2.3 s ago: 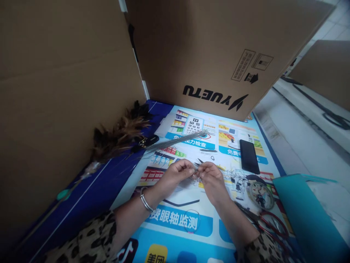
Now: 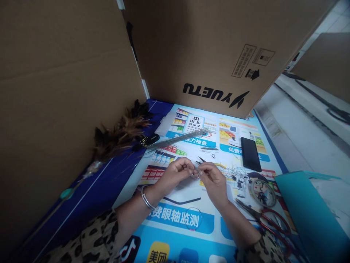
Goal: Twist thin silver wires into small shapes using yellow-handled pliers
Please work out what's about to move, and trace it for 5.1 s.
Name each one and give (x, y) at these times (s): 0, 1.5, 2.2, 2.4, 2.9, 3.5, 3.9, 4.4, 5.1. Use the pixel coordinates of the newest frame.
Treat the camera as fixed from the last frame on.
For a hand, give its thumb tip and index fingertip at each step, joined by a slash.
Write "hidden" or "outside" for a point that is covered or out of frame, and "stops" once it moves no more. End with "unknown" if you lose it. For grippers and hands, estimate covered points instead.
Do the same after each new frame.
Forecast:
left hand: (194, 169)/(194, 170) (193, 166)/(192, 165) (193, 168)/(192, 166) (194, 171)/(192, 170) (194, 171)/(192, 170) (191, 166)/(189, 164) (191, 169)/(189, 168) (191, 167)/(190, 166) (190, 167)/(190, 165)
right hand: (202, 172)/(200, 170) (199, 175)/(202, 166) (209, 168)/(203, 167) (205, 168)/(199, 165) (200, 172)/(200, 168) (203, 171)/(201, 172) (199, 175)/(200, 177) (200, 175)/(197, 169) (202, 170)/(199, 167)

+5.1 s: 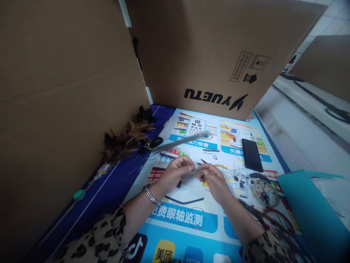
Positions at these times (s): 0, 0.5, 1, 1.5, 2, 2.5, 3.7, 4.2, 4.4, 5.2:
left hand: (193, 167)/(192, 165) (192, 168)/(192, 167) (196, 170)/(195, 170) (193, 166)/(195, 163) (193, 170)/(195, 170) (197, 173)/(196, 172) (196, 172)/(194, 171) (196, 173)/(194, 171) (195, 171)/(194, 170) (194, 169)/(192, 169)

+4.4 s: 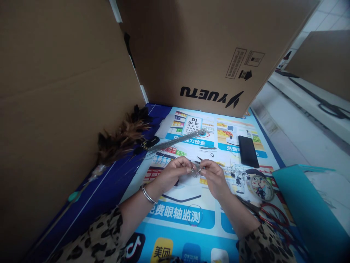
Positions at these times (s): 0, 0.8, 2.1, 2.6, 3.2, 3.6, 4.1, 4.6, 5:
right hand: (203, 171)/(203, 167) (199, 172)/(204, 164) (198, 177)/(197, 176) (202, 173)/(202, 173) (203, 172)/(202, 172) (204, 171)/(203, 171) (204, 170)/(203, 169) (202, 170)/(202, 171) (202, 171)/(201, 174)

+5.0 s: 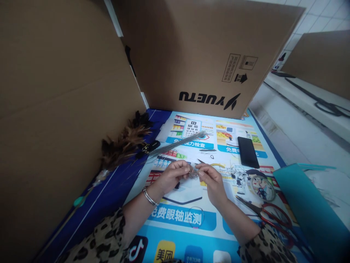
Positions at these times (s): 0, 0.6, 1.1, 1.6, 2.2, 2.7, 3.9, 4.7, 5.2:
right hand: (201, 172)/(201, 176) (201, 171)/(199, 174) (201, 171)/(201, 173) (200, 172)/(198, 169) (200, 174)/(200, 174) (200, 175)/(202, 174) (199, 174)/(196, 170) (200, 173)/(199, 174) (199, 176)/(198, 166)

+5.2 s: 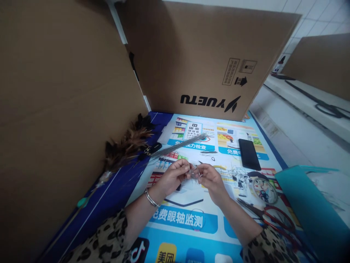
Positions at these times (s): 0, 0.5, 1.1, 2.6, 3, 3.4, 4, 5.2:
small twisted silver wire shape: (194, 172) (193, 174) (194, 173) (195, 171) (192, 173) (191, 179) (188, 181) (190, 184)
right hand: (199, 178)/(199, 167) (197, 177)/(198, 176) (199, 176)/(199, 178) (201, 175)/(201, 174) (199, 177)/(198, 178) (199, 174)/(196, 180) (194, 181)/(192, 177) (195, 181)/(191, 179)

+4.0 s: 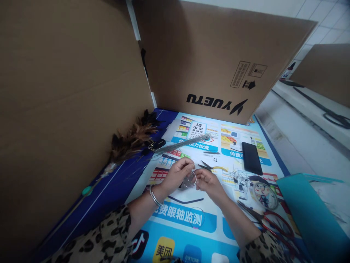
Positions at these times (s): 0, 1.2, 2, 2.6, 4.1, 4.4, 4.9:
small twisted silver wire shape: (190, 179) (192, 182) (191, 181) (194, 178) (197, 177) stops
left hand: (193, 165)/(193, 168) (196, 168)/(197, 170) (194, 167)/(195, 169) (194, 166)/(194, 168) (196, 168)/(196, 170) stops
right hand: (196, 180)/(194, 176) (198, 180)/(193, 178) (199, 180)/(197, 178) (201, 176)/(202, 176) (204, 176)/(205, 174) (205, 174)/(203, 173) (202, 174)/(201, 172)

